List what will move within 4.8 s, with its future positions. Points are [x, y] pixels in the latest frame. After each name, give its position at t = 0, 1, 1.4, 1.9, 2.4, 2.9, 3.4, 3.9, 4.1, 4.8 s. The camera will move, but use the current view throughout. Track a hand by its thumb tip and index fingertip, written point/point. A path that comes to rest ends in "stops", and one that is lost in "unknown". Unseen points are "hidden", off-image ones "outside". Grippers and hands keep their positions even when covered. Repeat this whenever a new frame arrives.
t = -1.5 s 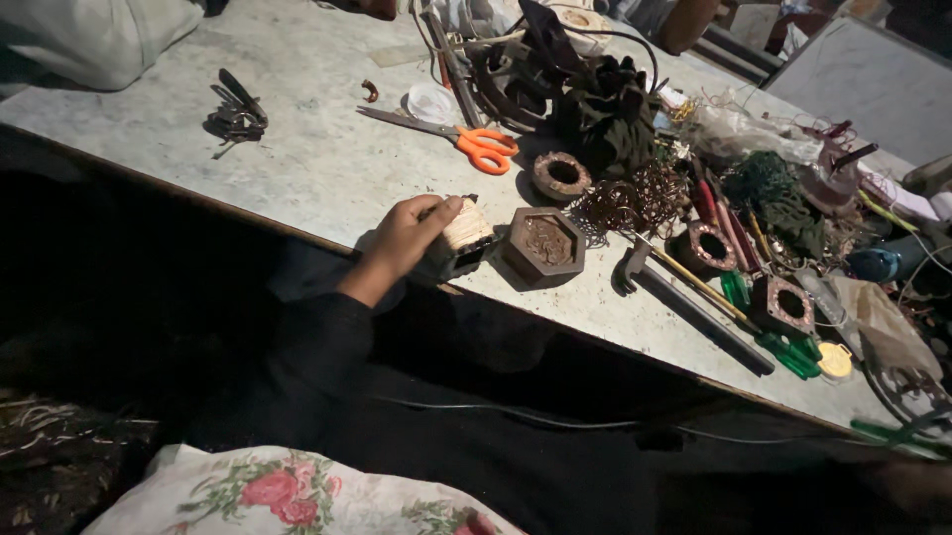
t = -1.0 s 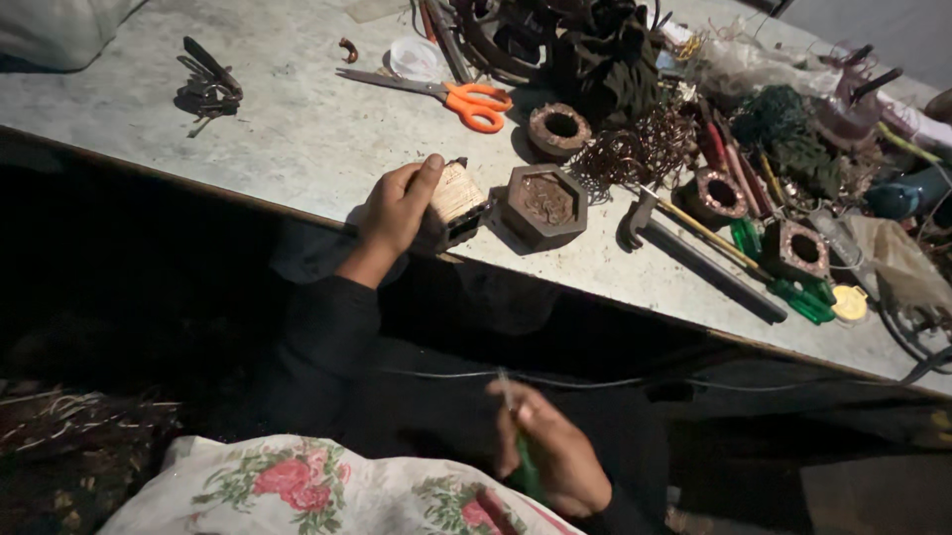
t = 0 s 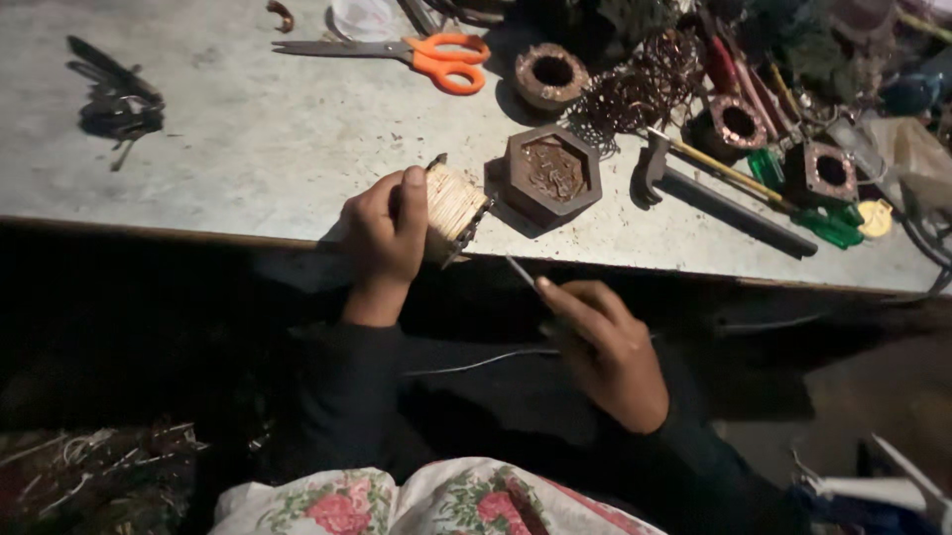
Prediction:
tape-wrapped transformer coil bobbin: [451, 210] [464, 231] [466, 230] [463, 226] [456, 222] [455, 221] [464, 213] [481, 214] [472, 214] [469, 213]
small green-handled screwdriver: [538, 288] [517, 283] [518, 279] [511, 269] [512, 263] [502, 262] [482, 234] [518, 271] [532, 285] [509, 241]
left hand: [415, 169]/[419, 182] [415, 198]/[428, 214] [418, 202]/[430, 214] [416, 203]/[425, 218] [410, 192]/[422, 207] [410, 190]/[421, 215] [420, 181]/[423, 193] [439, 175]/[422, 210] [431, 175]/[439, 207] [432, 180]/[438, 198]
right hand: [557, 334]/[540, 283] [540, 318]/[521, 277] [542, 318]/[523, 274] [541, 312]/[515, 264] [543, 306]/[516, 261] [532, 306]/[503, 259] [503, 285]/[491, 242] [581, 278]/[589, 234] [536, 311]/[529, 265] [531, 292]/[513, 242]

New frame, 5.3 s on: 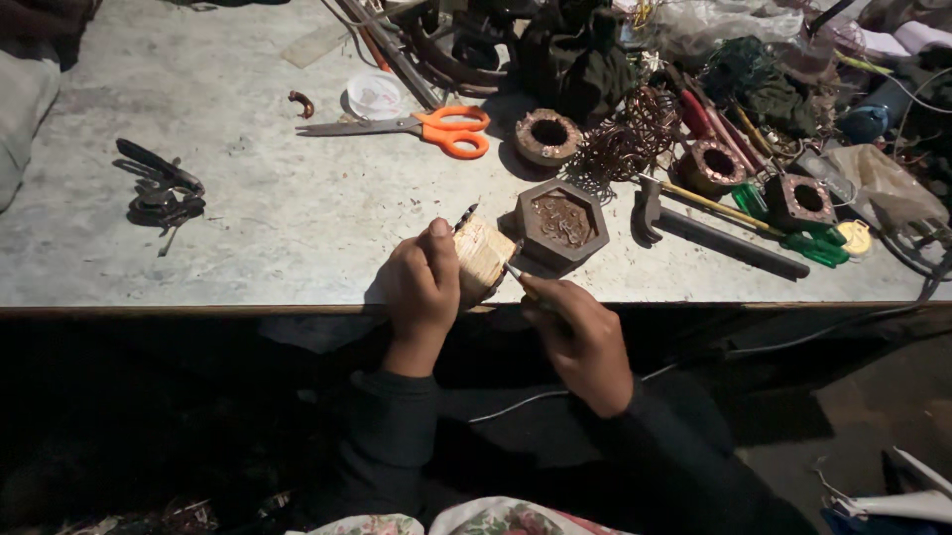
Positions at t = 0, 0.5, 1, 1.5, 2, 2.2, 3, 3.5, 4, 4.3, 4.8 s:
small green-handled screwdriver: [519, 275] [533, 296] [546, 304] [525, 271] [532, 284] [529, 287] [522, 303] [517, 290] [503, 308] stops
left hand: [446, 227]/[448, 252] [449, 219]/[461, 242] [451, 212]/[452, 239] [454, 215]/[459, 234] [451, 217]/[455, 242] [452, 219]/[453, 238] [438, 220]/[447, 231] [447, 248]/[450, 252] [437, 228]/[446, 249] [442, 231]/[449, 254] [429, 227]/[444, 254]
right hand: [536, 315]/[530, 277] [537, 326]/[533, 287] [561, 339]/[547, 292] [554, 313]/[530, 269] [536, 303]/[526, 269] [531, 312]/[523, 274] [523, 327]/[520, 290] [528, 332]/[521, 295] [509, 333]/[508, 303] [508, 334]/[512, 314] [504, 338]/[508, 299]

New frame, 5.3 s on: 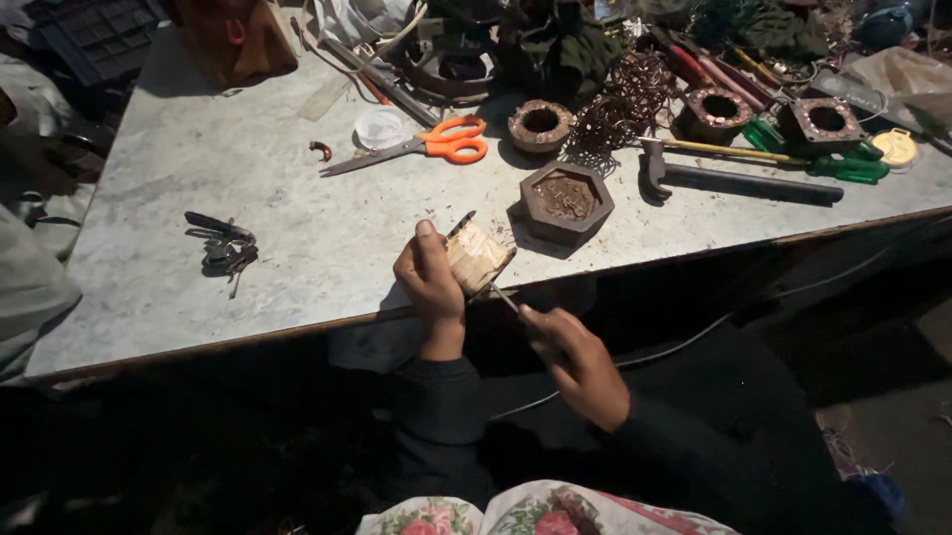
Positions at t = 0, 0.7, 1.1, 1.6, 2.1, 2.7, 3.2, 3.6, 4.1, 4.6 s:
tape-wrapped transformer coil bobbin: [476, 257] [478, 259] [480, 255] [482, 256] [489, 258] [491, 259] [512, 275] [485, 246] [486, 256] [495, 264]
small green-handled screwdriver: [519, 312] [520, 301] [522, 292] [514, 271] [504, 280] [506, 281] [598, 245] [643, 202] [667, 214] [667, 214]
left hand: [423, 228]/[446, 250] [428, 229]/[448, 254] [430, 228]/[450, 252] [435, 227]/[454, 252] [434, 227]/[459, 243] [440, 230]/[458, 240] [505, 256]/[492, 272] [438, 219]/[454, 245] [440, 257]/[462, 251] [478, 250]/[473, 255]
right hand: [536, 345]/[523, 305] [534, 328]/[519, 298] [535, 323]/[515, 282] [540, 306]/[519, 270] [513, 303]/[523, 278] [519, 308]/[519, 283] [642, 250]/[602, 227] [642, 221]/[651, 194] [505, 257]/[519, 221] [521, 234]/[521, 233]

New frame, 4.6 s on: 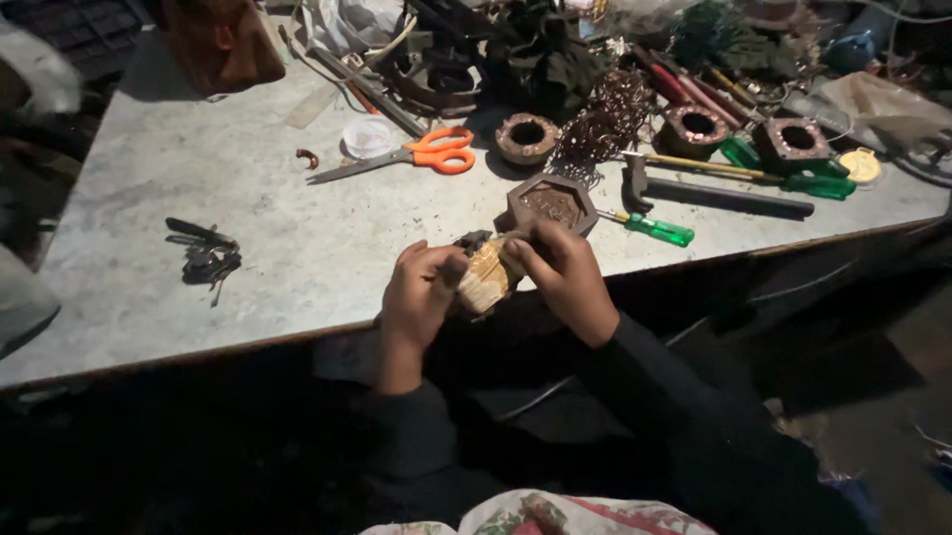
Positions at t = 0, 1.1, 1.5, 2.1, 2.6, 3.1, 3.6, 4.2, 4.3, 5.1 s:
tape-wrapped transformer coil bobbin: [485, 275] [493, 408] [448, 355] [395, 343] [561, 380] [612, 396] [619, 398] [616, 384] [604, 376] [649, 498]
cream insulation tape strip: hidden [602, 345] [576, 400] [827, 356] [833, 428] hidden hidden hidden hidden hidden
long amber and cream tape strip: hidden hidden hidden hidden hidden [627, 421] [642, 450] [666, 456] [674, 449] [807, 507]
left hand: [469, 262]/[464, 267] [397, 384]/[473, 380] [371, 374]/[421, 348] [314, 389]/[368, 313] [496, 393]/[565, 350] [568, 425]/[583, 376] [564, 421]/[612, 372] [537, 350]/[607, 346] [528, 343]/[591, 346] [634, 437]/[639, 465]
right hand: [511, 246]/[511, 245] [657, 325]/[645, 333] [650, 420]/[642, 423] [933, 359]/[942, 335] [900, 358]/[916, 329] [674, 470]/[669, 424] [683, 477]/[669, 461] [718, 509]/[705, 493] [741, 509]/[730, 493] outside

